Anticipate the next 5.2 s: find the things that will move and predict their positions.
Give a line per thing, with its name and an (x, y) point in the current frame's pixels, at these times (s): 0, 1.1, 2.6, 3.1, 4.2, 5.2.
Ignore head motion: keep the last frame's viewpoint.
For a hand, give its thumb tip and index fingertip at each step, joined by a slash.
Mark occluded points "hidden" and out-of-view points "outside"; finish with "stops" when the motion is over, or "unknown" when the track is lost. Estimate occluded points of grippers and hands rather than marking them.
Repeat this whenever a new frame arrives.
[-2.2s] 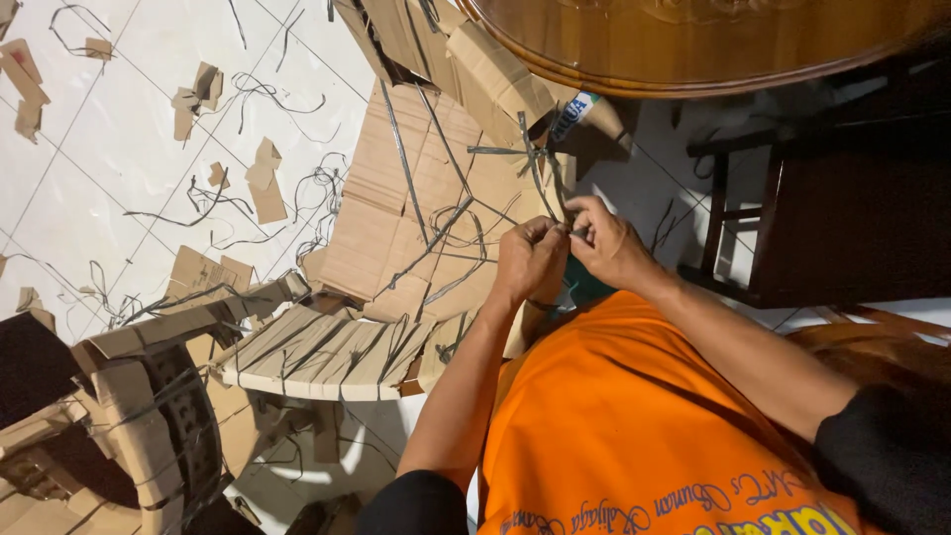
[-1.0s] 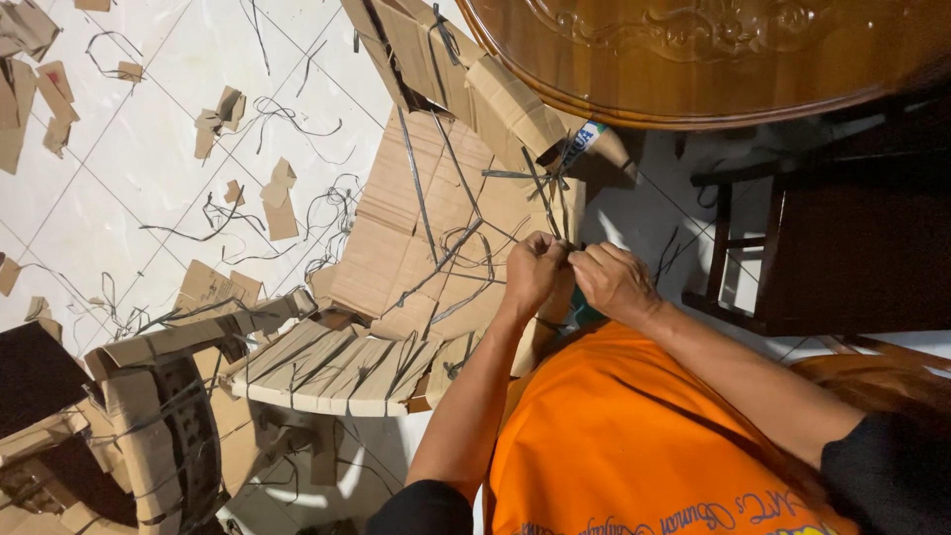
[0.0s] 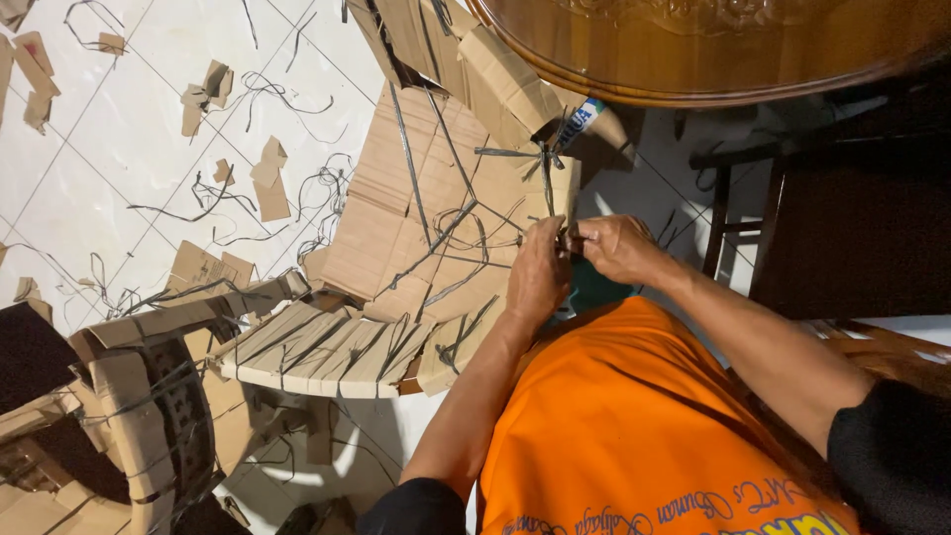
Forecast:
long grey plastic string: (467, 235) (467, 235) (467, 235) (467, 235) (481, 230) (503, 291)
grey plastic string: (565, 235) (547, 242) (565, 244) (523, 298) stops
left hand: (562, 261)/(561, 216) (546, 251)/(515, 237) (537, 271)/(535, 267) (539, 329)/(510, 300) (471, 312)/(456, 311) (490, 305)/(494, 306)
right hand: (580, 245)/(582, 243) (560, 251)/(553, 253) (615, 238)/(618, 238) (624, 204)/(612, 193) (482, 223)/(500, 221) (494, 297)/(487, 292)

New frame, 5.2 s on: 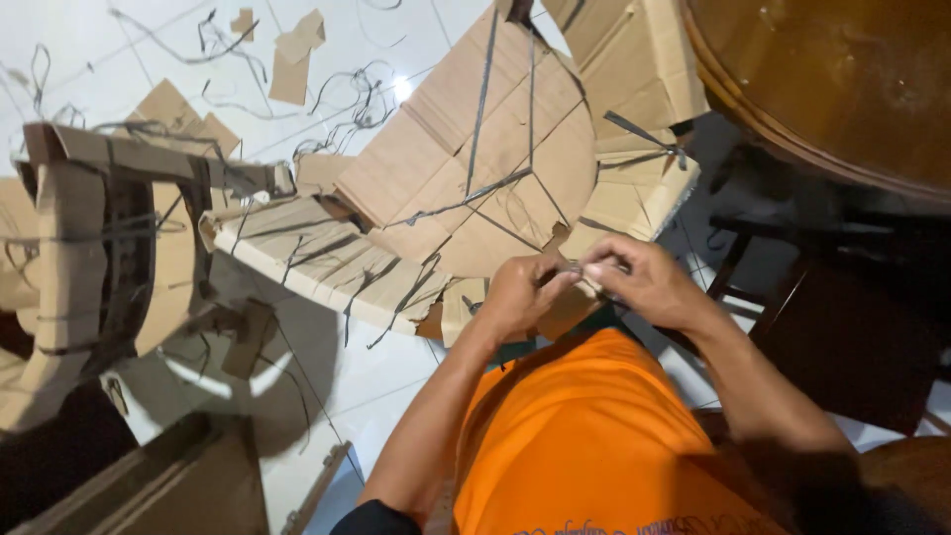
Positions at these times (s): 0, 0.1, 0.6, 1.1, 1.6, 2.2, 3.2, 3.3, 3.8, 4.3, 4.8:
long grey plastic string: (576, 269) (591, 277) (624, 239) (629, 199) (623, 234) (614, 260) (634, 247) (646, 240) (677, 220) (697, 194) (691, 216)
left hand: (574, 277)/(575, 280) (572, 291)/(566, 292) (516, 211)/(506, 216) (524, 169)/(530, 170) (572, 187)/(576, 185) (586, 202)/(593, 203) (705, 223)/(703, 199) (701, 240)/(701, 209) (691, 226)/(697, 210) (689, 192)/(689, 201) (687, 183)/(685, 199)
right hand: (588, 271)/(578, 262) (617, 274)/(608, 271) (733, 262)/(731, 269) (712, 229)/(710, 227) (677, 220)/(661, 216) (638, 222)/(641, 220) (647, 255)/(649, 263) (662, 244)/(662, 255) (674, 234)/(665, 244) (731, 230)/(723, 243) (719, 252)/(703, 255)

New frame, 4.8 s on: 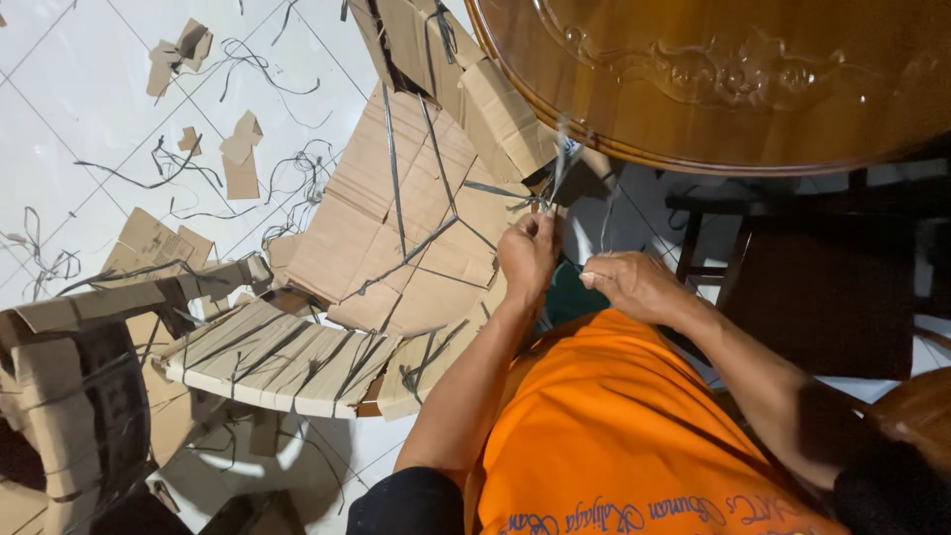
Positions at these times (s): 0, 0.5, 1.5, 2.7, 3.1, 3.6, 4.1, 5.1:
long grey plastic string: (565, 245) (568, 225) (558, 221) (542, 245) (548, 249) (539, 244) (541, 224) (542, 234)
left hand: (551, 218)/(558, 229) (571, 239)/(570, 239) (552, 226)/(548, 236) (516, 236)/(514, 219) (560, 270)/(550, 274) (515, 217)/(519, 238) (525, 194)/(524, 209) (533, 200)/(519, 195)
right hand: (592, 276)/(581, 281) (570, 221)/(562, 219) (567, 241)/(563, 236) (561, 260)/(559, 263) (559, 255)/(558, 263) (556, 258)/(559, 255) (560, 253)/(547, 237) (561, 261)/(559, 259)

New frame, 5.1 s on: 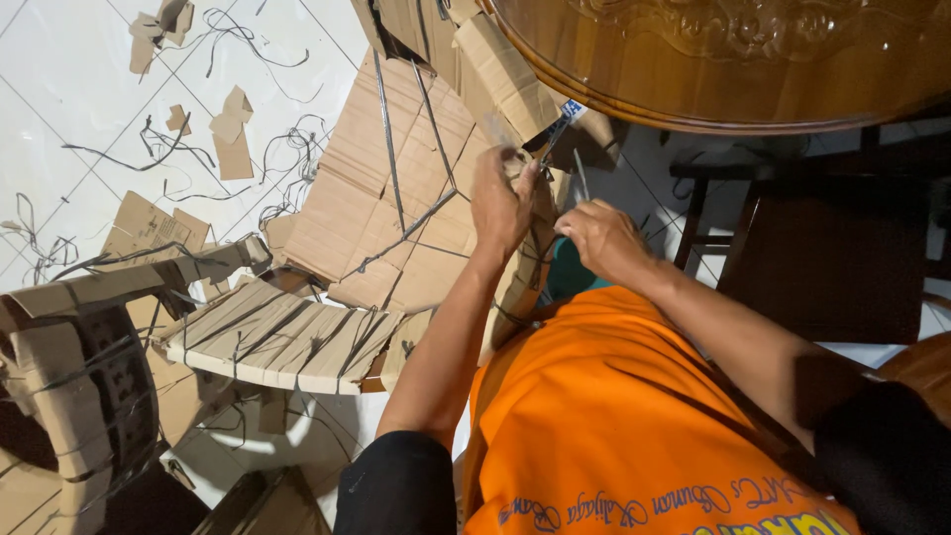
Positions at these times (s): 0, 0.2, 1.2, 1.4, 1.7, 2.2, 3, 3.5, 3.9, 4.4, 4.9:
grey plastic string: (502, 312) (502, 312) (502, 312) (502, 312) (502, 312) (502, 312) (502, 312) (502, 312) (502, 312) (510, 283) (519, 253)
left hand: (533, 165)/(519, 160) (531, 224)/(532, 214) (508, 220)/(506, 225) (498, 224)/(494, 228) (505, 227)/(511, 226) (481, 219)/(473, 221) (515, 201)/(525, 203) (549, 183)/(557, 193) (479, 207)/(487, 206) (519, 246)/(503, 245) (528, 246)/(527, 251)
right hand: (564, 229)/(562, 227) (558, 228)/(553, 232) (577, 211)/(591, 213) (585, 212)/(593, 221) (584, 218)/(588, 226) (598, 213)/(598, 216) (612, 210)/(609, 208) (627, 197)/(623, 205) (635, 192)/(631, 202) (631, 189)/(631, 200) (635, 191)/(639, 174)

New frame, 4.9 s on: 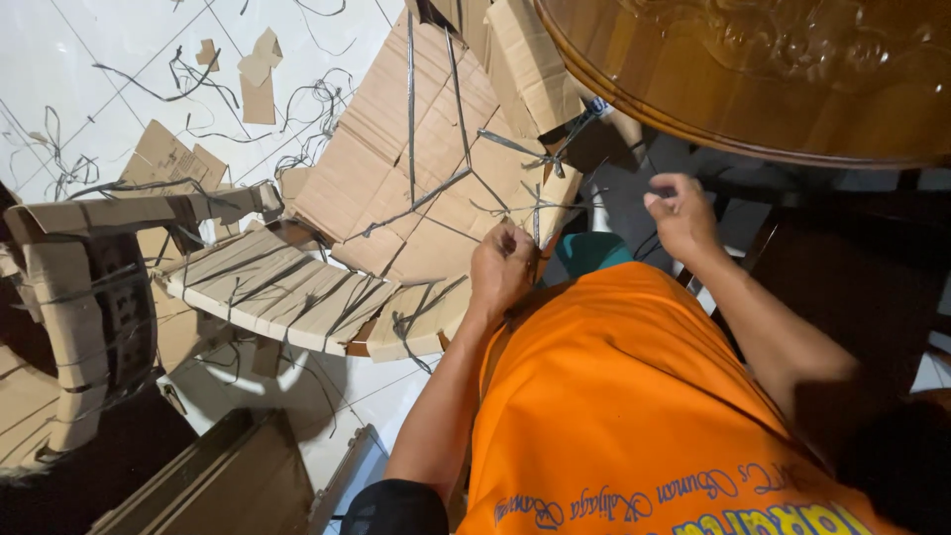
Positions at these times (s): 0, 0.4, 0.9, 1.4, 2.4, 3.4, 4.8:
cardboard-wrapped round-back chair: (423, 208) (423, 208) (423, 208) (423, 208) (423, 208) (423, 208) (406, 223)
grey plastic string: (520, 245) (527, 267) (541, 252) (548, 244) (544, 261) (566, 203) hidden
left hand: (529, 240)/(527, 245) (539, 274)/(524, 278) (534, 254)/(521, 262) (539, 245)/(537, 247) (540, 253)/(527, 251) (526, 186)/(540, 192) (348, 324)/(339, 324)
right hand: (650, 200)/(656, 184) (595, 235)/(588, 237) (556, 230)/(560, 245) (557, 245)/(556, 244) (545, 283)/(551, 293) (620, 181)/(611, 191) (583, 206)/(566, 208)

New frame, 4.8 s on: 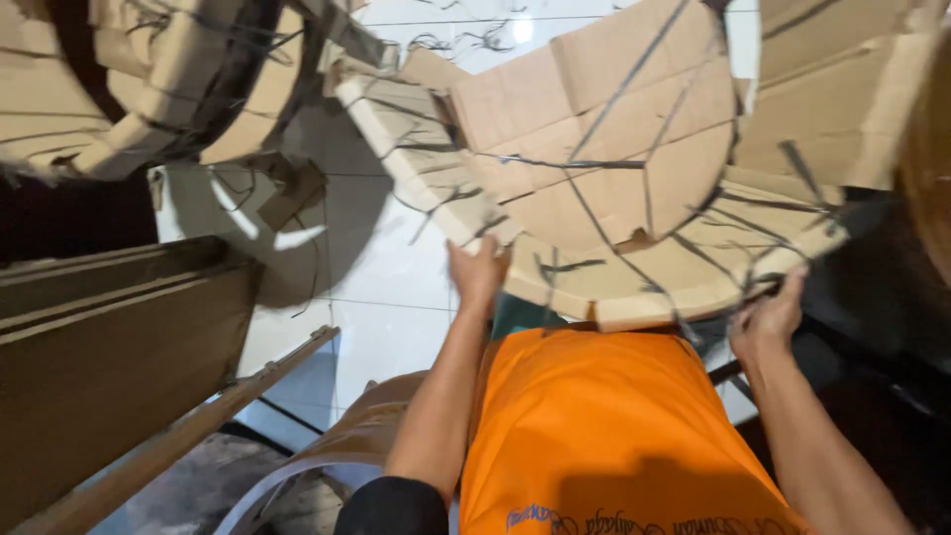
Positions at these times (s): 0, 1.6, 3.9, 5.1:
cardboard-wrapped round-back chair: (609, 178) (507, 151) hidden hidden
cardboard-wrapped round-back chair: (156, 67) (156, 67) (113, 71) (90, 40)
left hand: (490, 239)/(472, 232) (239, 207)/(250, 207) (138, 159)/(151, 197) (168, 91)/(195, 129)
right hand: (802, 269)/(768, 260) (487, 185)/(504, 168) (492, 98)/(503, 113) outside

